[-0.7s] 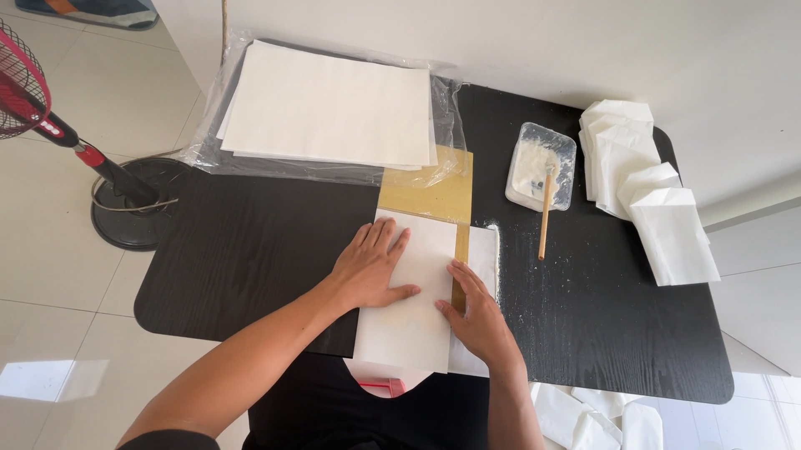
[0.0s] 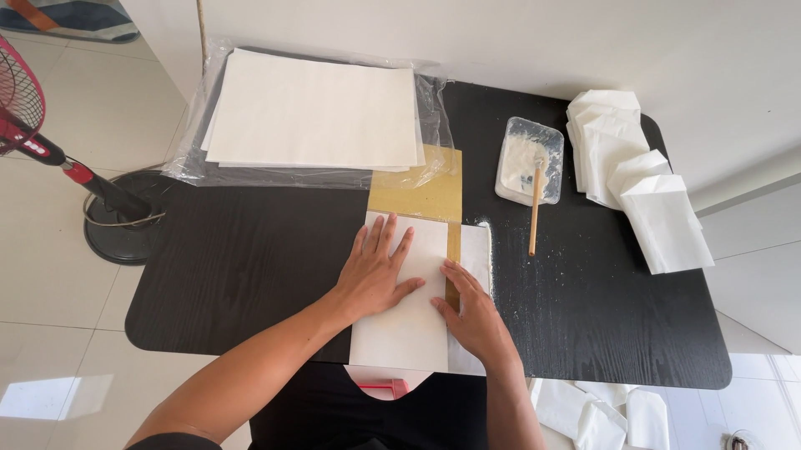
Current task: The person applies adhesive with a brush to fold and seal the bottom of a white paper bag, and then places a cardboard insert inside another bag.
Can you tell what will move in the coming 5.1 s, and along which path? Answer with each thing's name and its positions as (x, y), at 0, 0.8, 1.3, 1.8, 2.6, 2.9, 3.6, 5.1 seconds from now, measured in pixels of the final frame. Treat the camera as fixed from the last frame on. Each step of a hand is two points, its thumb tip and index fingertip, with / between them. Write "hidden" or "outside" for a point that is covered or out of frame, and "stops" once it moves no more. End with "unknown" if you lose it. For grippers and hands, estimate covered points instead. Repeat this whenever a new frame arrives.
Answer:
left hand: (425, 280)/(411, 232) (426, 288)/(416, 238) (433, 290)/(410, 235) (420, 313)/(395, 252) (416, 293)/(396, 246) (420, 290)/(400, 242) unknown
right hand: (432, 301)/(441, 267) (429, 293)/(436, 264) (423, 249)/(429, 226) (405, 252)/(428, 219) (401, 251)/(437, 217) (402, 252)/(432, 220) (402, 250)/(435, 218) (427, 264)/(457, 226)

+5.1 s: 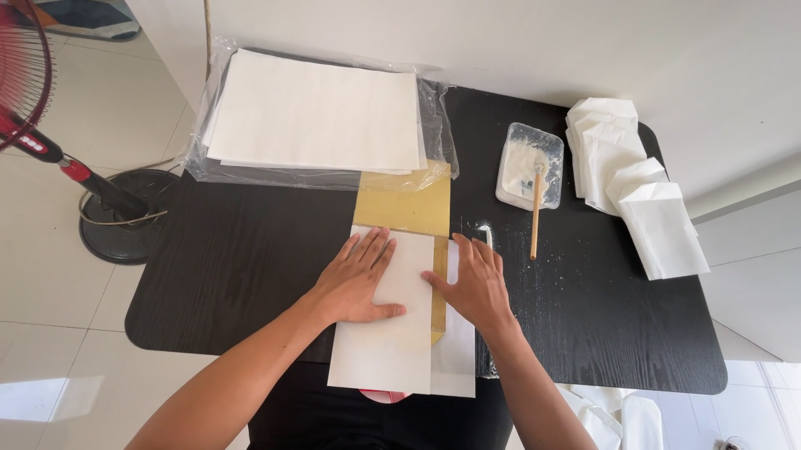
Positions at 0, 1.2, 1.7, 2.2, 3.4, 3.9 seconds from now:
white paper sheet: (403, 310) (398, 313) (398, 307) (395, 294) (396, 284) (393, 287)
yellow cardboard template: (403, 212) (398, 215) (406, 212) (400, 202) (396, 195) (395, 197)
left hand: (407, 314)/(393, 246) (406, 315)/(403, 259) (416, 318)/(412, 257) (437, 304)/(427, 248) (422, 277)/(429, 247) (434, 303)/(427, 243)
right hand: (425, 274)/(455, 236) (454, 279)/(466, 279) (436, 269)/(442, 265) (441, 270)/(435, 259) (427, 296)/(427, 270) (421, 360)/(434, 323)

